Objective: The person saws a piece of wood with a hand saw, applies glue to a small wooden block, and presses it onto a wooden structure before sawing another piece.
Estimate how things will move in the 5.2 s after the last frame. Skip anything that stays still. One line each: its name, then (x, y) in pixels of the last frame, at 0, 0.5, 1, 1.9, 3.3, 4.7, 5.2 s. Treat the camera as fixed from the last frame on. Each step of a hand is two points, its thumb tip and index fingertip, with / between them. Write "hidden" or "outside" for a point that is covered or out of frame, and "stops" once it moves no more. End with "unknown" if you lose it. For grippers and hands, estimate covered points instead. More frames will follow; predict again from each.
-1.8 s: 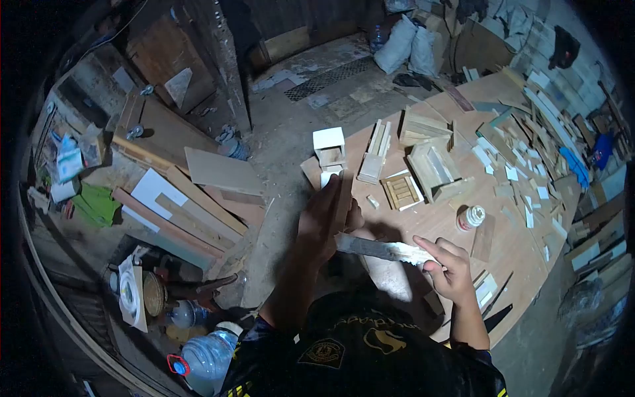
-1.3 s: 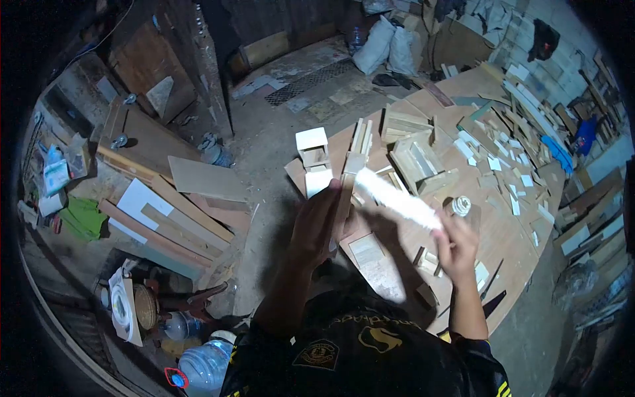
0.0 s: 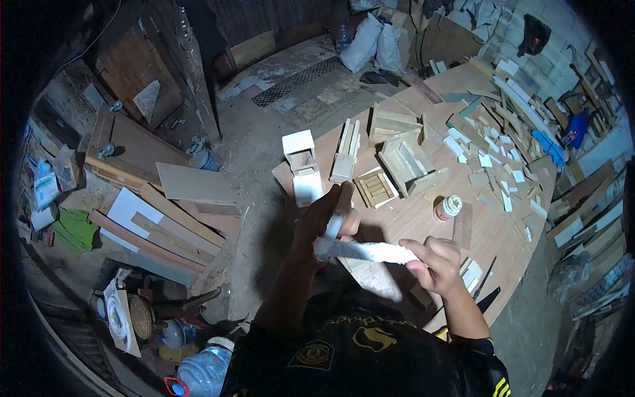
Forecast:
flat glue spreader stick: (369, 252) (414, 220) (394, 230) (374, 264) (395, 234) (419, 225) (467, 198)
small wooden block: (336, 216) (341, 223) (344, 223) (345, 220) (344, 226) (364, 227) (366, 216)
left hand: (319, 205)/(349, 196) (346, 199)/(352, 202) (342, 195)/(355, 194) (337, 189)/(355, 202) (348, 206)/(354, 200) (369, 215)/(377, 205) (364, 193)/(376, 200)
right hand: (410, 252)/(413, 233) (440, 244)/(428, 240) (425, 241)/(415, 247) (415, 256)/(409, 257) (435, 232)/(426, 234) (450, 231)/(441, 233) (482, 205)/(481, 207)

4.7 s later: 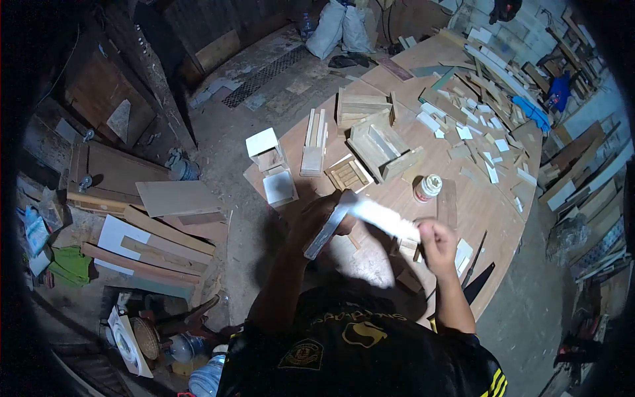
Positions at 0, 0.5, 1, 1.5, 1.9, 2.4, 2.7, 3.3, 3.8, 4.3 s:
flat glue spreader stick: (385, 219) (445, 177) (436, 182) (439, 175) (439, 175) hidden hidden hidden hidden hidden
small wooden block: (328, 226) (329, 215) (326, 221) (339, 218) (357, 229) (332, 250) (331, 254) (321, 256) stops
left hand: (331, 214)/(341, 201) (324, 190)/(338, 196) (319, 203)/(329, 207) (343, 219)/(331, 222) (353, 240)/(347, 227) (312, 236)/(319, 228) (316, 246)/(324, 240) (310, 249)/(315, 244) stops
right hand: (421, 223)/(412, 225) (462, 184)/(462, 185) (442, 171)/(444, 172) (392, 189)/(389, 175) (365, 238)/(365, 225) (338, 265)/(345, 261) (336, 267)/(343, 264) (327, 267)/(335, 264) stops

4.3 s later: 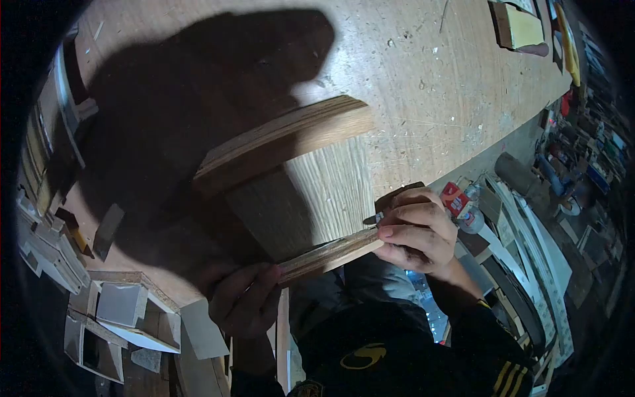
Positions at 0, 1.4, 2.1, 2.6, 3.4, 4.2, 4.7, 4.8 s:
left hand: (280, 275)/(275, 270) (280, 268)/(270, 261) (276, 266)/(268, 257) (277, 263)/(266, 257) (279, 260)/(265, 253) stops
right hand: (368, 247)/(376, 232) (373, 244)/(376, 225) (374, 241)/(374, 220) (375, 241)/(375, 217) (374, 238)/(377, 215) (376, 233)/(378, 212) stops

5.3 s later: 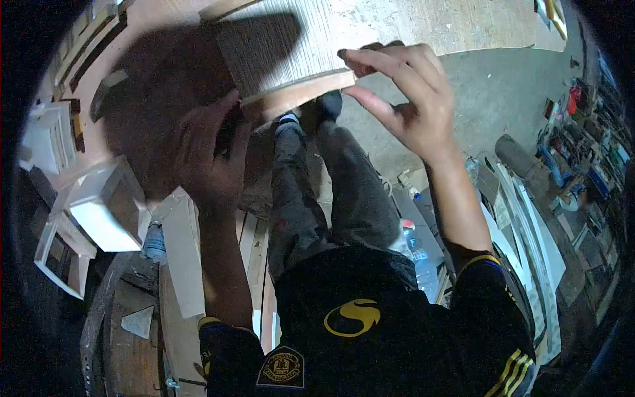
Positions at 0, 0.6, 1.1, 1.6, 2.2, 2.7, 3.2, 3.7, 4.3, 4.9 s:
small wooden block: (298, 95) (291, 89) (291, 84) (291, 86) (291, 93) stops
left hand: (244, 117)/(236, 98) (235, 114)/(221, 93) (238, 111)/(220, 95) (240, 113)/(226, 101) (233, 118)/(218, 98) (182, 119)/(172, 100) (193, 100)/(186, 94) (248, 213)/(240, 206) (269, 148)/(238, 138) (235, 119)/(210, 128)
right hand: (356, 87)/(358, 61) (354, 85)/(357, 60) (348, 78)/(353, 59) (349, 77)/(357, 59) (362, 85)/(356, 50) (387, 54)/(370, 37) (407, 14)/(376, 6) (514, 139)/(497, 120) (572, 35)/(563, 27) unknown

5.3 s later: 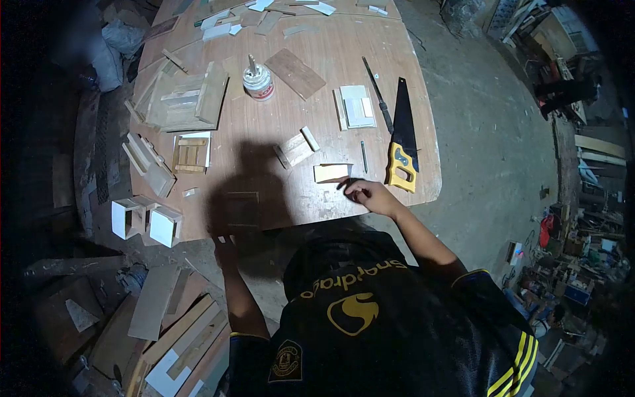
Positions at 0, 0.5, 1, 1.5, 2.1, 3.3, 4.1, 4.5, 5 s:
thin wooden strip: hidden hidden hidden hidden hidden hidden (435, 206) (416, 212) (298, 228)
left hand: (226, 231)/(211, 229) (224, 231)/(207, 228) (221, 226)/(202, 223) (222, 231)/(203, 226) (218, 228)/(200, 224) (365, 237)/(359, 234) (388, 179)/(388, 184) (375, 202)/(371, 194) (285, 251)/(287, 243)
right hand: (357, 196)/(348, 193) (352, 209)/(346, 207) (352, 217)/(345, 213) (357, 227)/(351, 223) (357, 251)/(351, 246) (424, 160)/(421, 155) (443, 216)/(444, 211) (422, 222)/(419, 215) (312, 223)/(303, 219)

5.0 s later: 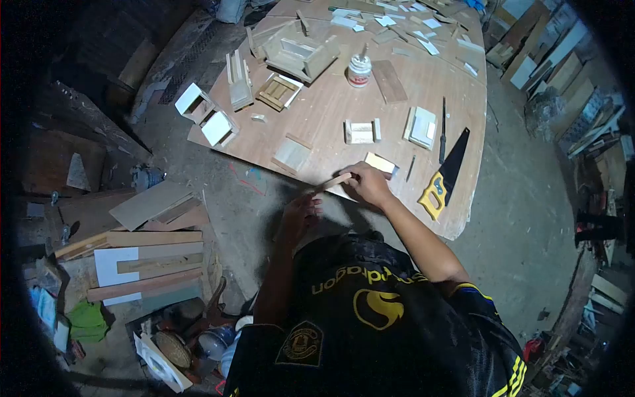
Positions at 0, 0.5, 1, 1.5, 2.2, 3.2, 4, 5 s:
thin wooden strip: (333, 182) (305, 161) (308, 165) (308, 168) (308, 167) (308, 166) stops
left hand: (310, 196)/(315, 194) (292, 171)/(301, 177) (299, 176)/(307, 180) (299, 179)/(304, 182) (299, 178)/(303, 181) (295, 176)/(300, 180) (299, 178)/(301, 181) (296, 173)/(299, 176)
right hand: (348, 180)/(343, 173) (318, 156)/(312, 148) (311, 160)/(312, 162) (313, 162)/(315, 166) (311, 157)/(313, 163) (315, 156)/(315, 163) (313, 156)/(314, 163) (303, 173)/(300, 168)

